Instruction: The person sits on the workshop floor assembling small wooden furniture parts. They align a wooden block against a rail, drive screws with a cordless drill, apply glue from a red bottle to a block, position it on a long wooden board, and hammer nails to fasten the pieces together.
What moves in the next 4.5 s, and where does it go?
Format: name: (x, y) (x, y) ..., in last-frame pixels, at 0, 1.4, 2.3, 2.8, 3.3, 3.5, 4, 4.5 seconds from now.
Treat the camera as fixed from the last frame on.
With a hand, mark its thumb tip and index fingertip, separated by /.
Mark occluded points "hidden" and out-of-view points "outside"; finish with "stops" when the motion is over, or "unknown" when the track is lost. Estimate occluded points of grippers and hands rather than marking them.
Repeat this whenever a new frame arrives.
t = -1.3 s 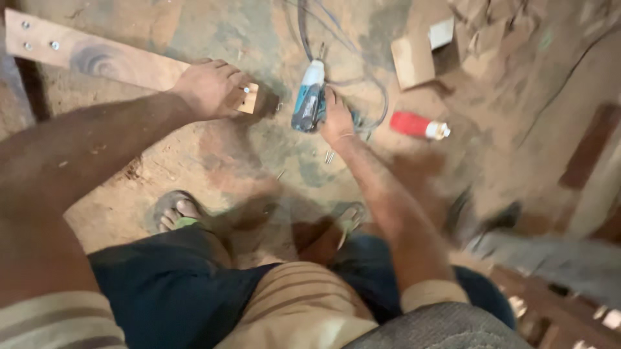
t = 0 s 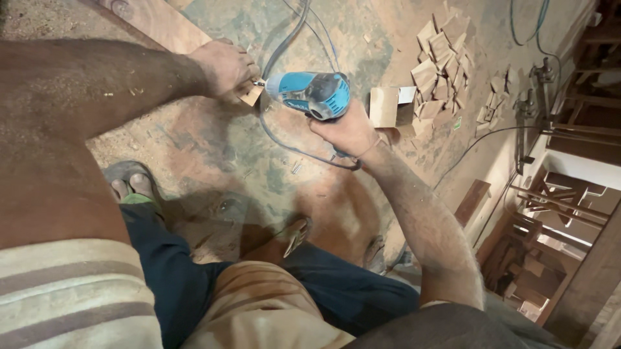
wooden board with end blocks: (160, 19) (174, 32) stops
blue corded drill: (312, 95) (302, 86) (299, 78) (297, 92) (297, 88) (296, 89) stops
right hand: (311, 122)/(312, 102) (306, 113)/(311, 103) (305, 105)/(311, 93) (307, 112)/(320, 105) (299, 113)/(320, 101) (296, 113)/(316, 100) (294, 111)/(317, 101) (286, 112)/(315, 103)

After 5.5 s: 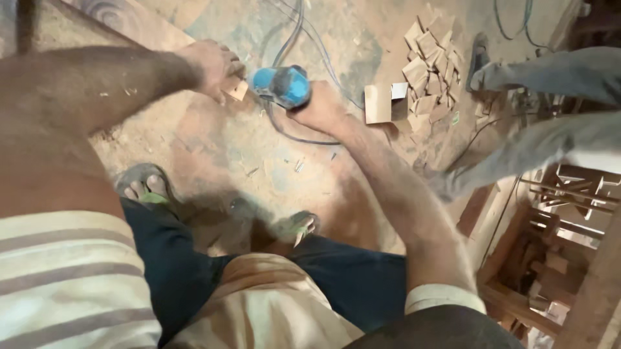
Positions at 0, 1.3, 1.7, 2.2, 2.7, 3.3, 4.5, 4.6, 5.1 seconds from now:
wooden board with end blocks: (144, 27) (331, 132) (311, 136) (320, 130) (312, 128) (225, 86) (186, 13) stops
blue corded drill: (283, 87) (307, 117) (307, 117) (307, 117) (307, 117) (291, 116) (288, 112) (288, 111) (296, 104)
wooden-handled hammer: (25, 25) (25, 25) (25, 25) (25, 25) (25, 25) hidden (9, 27) outside outside
left hand: (232, 102)/(243, 65) (255, 108)/(260, 93) (259, 121)/(256, 109) (259, 126)/(262, 108) (253, 123)/(252, 106) (222, 77)/(205, 70) outside outside outside
right hand: (289, 107)/(298, 99) (263, 127)/(279, 92) (265, 134)/(274, 113) (250, 135)/(275, 109) (253, 131)/(270, 106) (295, 130)/(305, 124) (291, 131)/(303, 122) (290, 127)/(301, 118) (252, 97)/(268, 76)

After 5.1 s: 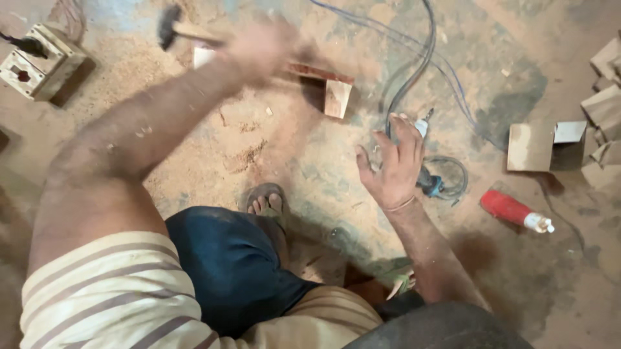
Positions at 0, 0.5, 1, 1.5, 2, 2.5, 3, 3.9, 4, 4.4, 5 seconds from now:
wooden board with end blocks: (291, 68) (256, 58) (270, 57) (271, 57) (284, 60) (304, 70) (324, 73) (321, 79) (313, 76) (312, 102) (321, 108)
wooden-handled hammer: (212, 37) (369, 130) (376, 139) (377, 135) (389, 145) (383, 156) (384, 158) (380, 161) (374, 159) (335, 167) (352, 160)
left hand: (275, 65)/(287, 57) (339, 131)/(324, 118) (334, 122)/(337, 65) (333, 117)/(334, 64) (335, 119)/(340, 67) (343, 123)/(344, 70) (353, 88)/(347, 71) (313, 98)/(310, 69) (293, 89)/(287, 70) (282, 115)/(281, 92) (293, 109)/(297, 91)
right hand: (362, 150)/(380, 133) (365, 167)/(376, 165) (376, 151)/(378, 146) (378, 148)/(377, 149) (383, 157)/(382, 161) (374, 165)/(370, 169) (373, 170)/(370, 179) (367, 174)/(372, 177) (361, 178)/(370, 176) (330, 186)/(341, 174) (342, 177)/(347, 174)

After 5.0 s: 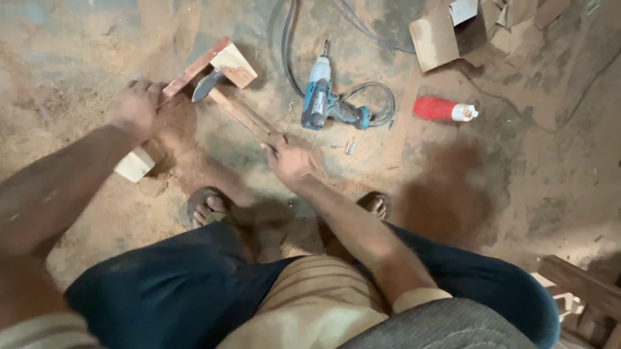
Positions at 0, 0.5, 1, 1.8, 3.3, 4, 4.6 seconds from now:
wooden board with end blocks: (171, 92) (173, 94) (182, 88) (201, 97) (192, 105) (182, 105) (194, 104)
wooden-handled hammer: (257, 128) (251, 157) (277, 158) (284, 169) (273, 149) (280, 160) (287, 164)
left hand: (174, 100)/(168, 78) (169, 113)/(166, 86) (202, 106)/(182, 79) (212, 106)/(214, 85) (203, 81)/(191, 127) (200, 118)/(188, 117) (202, 128)/(204, 117)
right hand: (265, 147)/(270, 141) (254, 167)/(254, 149) (279, 168)/(286, 152) (272, 122)/(288, 91) (286, 160)/(285, 141) (283, 169)/(287, 155) (306, 111)/(309, 113)

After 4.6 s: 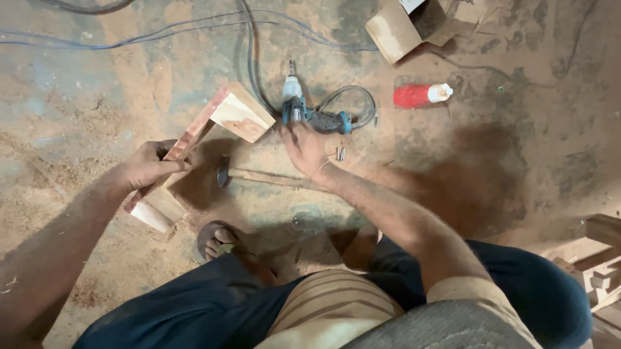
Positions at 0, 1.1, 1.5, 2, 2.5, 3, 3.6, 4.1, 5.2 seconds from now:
wooden board with end blocks: (182, 147) (181, 122) (186, 130) (136, 146) (136, 145) (136, 145) (136, 145) (136, 145) (127, 143)
blue corded drill: (300, 109) (300, 109) (300, 109) (300, 109) (300, 109) (300, 109) (295, 113) (296, 111) (240, 79)
small metal screw: hidden hidden hidden (345, 148) hidden hidden (200, 111) (207, 110) (209, 109)
left hand: (190, 167)/(192, 157) (181, 154)/(143, 141) (198, 152)/(172, 117) (209, 134)/(190, 92) (224, 147)/(220, 124) (248, 162)/(250, 150) (202, 113)/(200, 101) (207, 112)/(205, 108) (211, 113)/(206, 106)
right hand: (283, 129)/(287, 130) (296, 132)/(299, 123) (351, 155)/(354, 148) (344, 156)/(348, 150) (324, 152)/(323, 147) (262, 167)/(266, 156) (308, 134)/(307, 93) (305, 125)/(302, 89) (256, 108)/(258, 97)

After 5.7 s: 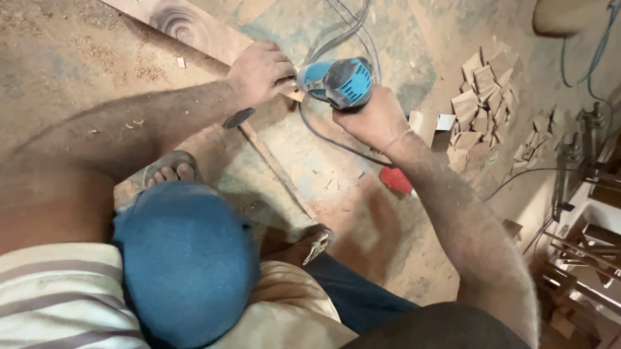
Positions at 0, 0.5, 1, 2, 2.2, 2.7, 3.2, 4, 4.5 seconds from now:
wooden board with end blocks: (202, 34) (205, 34) (210, 38) (212, 33) (210, 32) (207, 32) (205, 35) (183, 30) outside
blue corded drill: (337, 83) (330, 73) (335, 75) (329, 81) (329, 81) (326, 83) (322, 90) (356, 124) (352, 106)
left hand: (295, 88)/(294, 73) (293, 83)/(294, 71) (278, 102)/(288, 57) (285, 89)/(280, 66) (282, 91)/(281, 63) (276, 92)/(278, 64) (276, 92)/(278, 64) (262, 96)/(280, 46) (267, 11)/(272, 8)
right hand: (335, 112)/(344, 103) (336, 104)/(346, 98) (340, 107)/(350, 103) (332, 104)/(343, 99) (332, 103)/(342, 98) (329, 105)/(341, 99) (328, 108)/(340, 99) (358, 135)/(367, 119) (351, 128)/(365, 104)

